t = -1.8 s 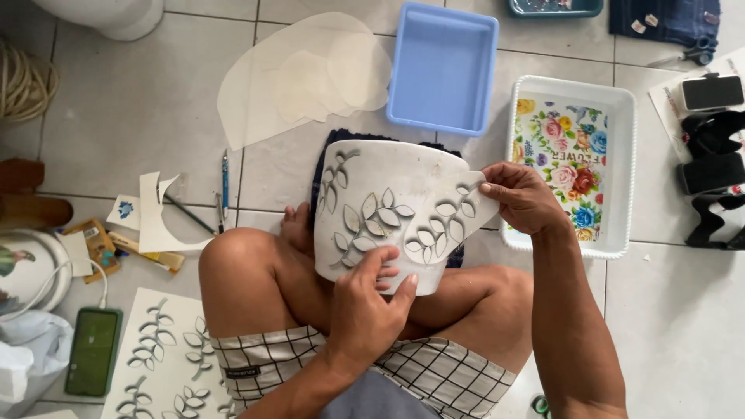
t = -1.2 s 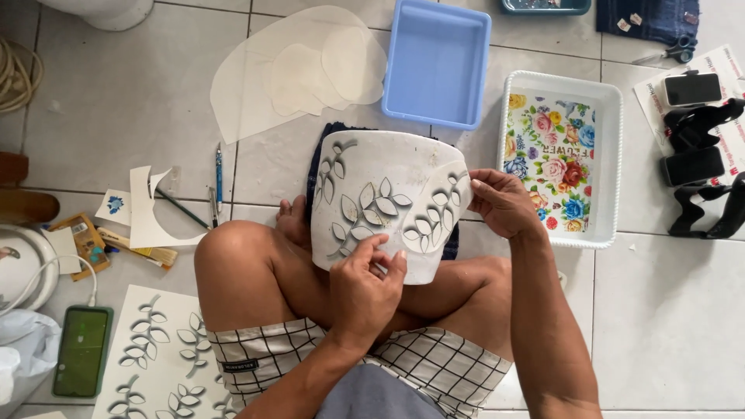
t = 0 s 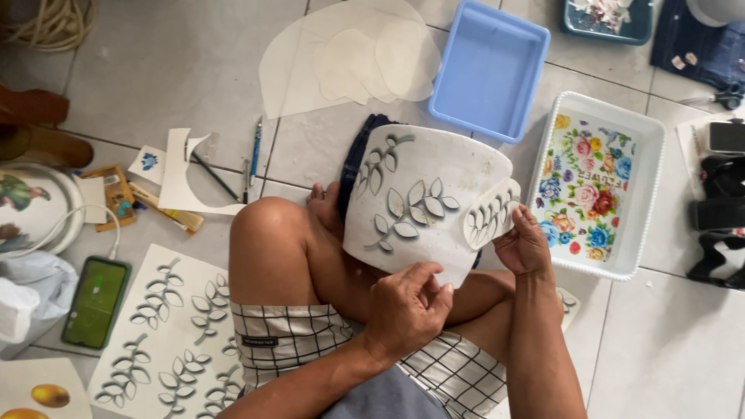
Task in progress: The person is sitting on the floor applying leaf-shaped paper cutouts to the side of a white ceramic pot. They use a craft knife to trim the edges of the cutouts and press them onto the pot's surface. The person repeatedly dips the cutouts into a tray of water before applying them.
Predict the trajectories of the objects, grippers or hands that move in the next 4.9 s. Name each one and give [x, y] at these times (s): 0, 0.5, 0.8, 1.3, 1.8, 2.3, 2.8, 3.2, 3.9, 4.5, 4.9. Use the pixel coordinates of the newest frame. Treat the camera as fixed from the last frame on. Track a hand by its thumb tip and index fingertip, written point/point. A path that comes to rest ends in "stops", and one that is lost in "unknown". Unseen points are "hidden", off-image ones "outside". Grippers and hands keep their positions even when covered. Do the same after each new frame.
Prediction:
leaf-print paper cutout: [491, 213] [507, 220] [514, 226] [525, 236] [497, 219] [481, 214] [490, 214] [488, 214] [487, 219] [470, 216] [472, 215]
left hand: [447, 285]/[444, 274] [387, 177]/[387, 168] [443, 139]/[444, 137] [448, 140]/[445, 140] [423, 135]/[424, 131] [435, 137]/[437, 131] [432, 125]/[437, 129] [430, 125]/[437, 129] [435, 127]/[438, 132] [474, 133]/[460, 137] [496, 133]/[457, 149]
right hand: [515, 212]/[511, 203] [529, 214]/[528, 210] [529, 217]/[525, 215] [538, 222]/[534, 214] [521, 206]/[520, 204] [512, 206]/[510, 203] [518, 207]/[517, 201] [515, 206]/[517, 203] [516, 210]/[516, 208] [502, 201]/[498, 198] [507, 205]/[504, 204]

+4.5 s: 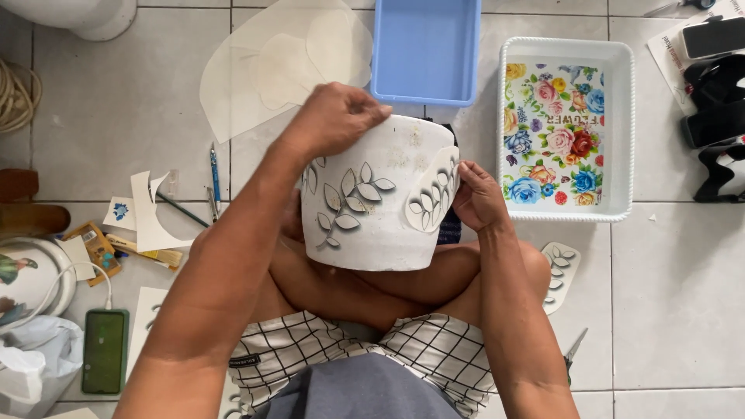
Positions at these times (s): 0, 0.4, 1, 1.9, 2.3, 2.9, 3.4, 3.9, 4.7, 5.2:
white ceramic pot with leaf designs: [376, 192] [378, 193] [375, 191] [374, 191] [378, 190] [380, 191] [379, 190] [379, 191] [352, 194] [344, 196]
leaf-print paper cutout: [434, 191] [431, 191] [427, 183] [415, 186] [419, 187] [420, 186] [419, 185] [419, 186] [459, 191] [444, 189]
left hand: [386, 108]/[380, 116] [411, 102]/[376, 129] [395, 99]/[339, 113] [395, 111]/[381, 130] [423, 153]/[390, 121] [419, 177]/[388, 119] [419, 173]/[387, 121] [422, 171]/[389, 120] [397, 121]/[404, 122] [380, 133]/[371, 140]
right hand: [462, 168]/[457, 167] [464, 171]/[460, 172] [464, 161]/[460, 162] [460, 158]/[450, 158] [457, 164]/[453, 163] [462, 165]/[456, 164] [457, 168]/[451, 167] [457, 175]/[451, 172] [480, 170]/[460, 161] [466, 178]/[458, 169]

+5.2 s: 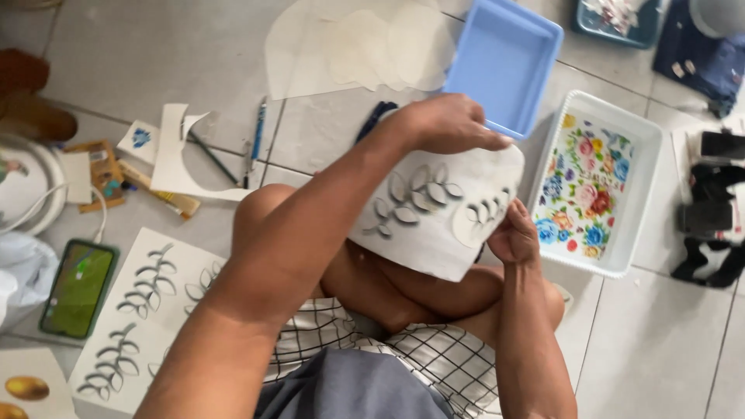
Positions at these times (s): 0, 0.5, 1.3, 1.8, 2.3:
white ceramic pot with leaf designs: [433, 196] [452, 198] [464, 197] stops
left hand: [508, 149]/[475, 150] [514, 193]/[483, 114] [481, 236]/[468, 215] [467, 223]/[464, 233] [472, 224]/[469, 237]

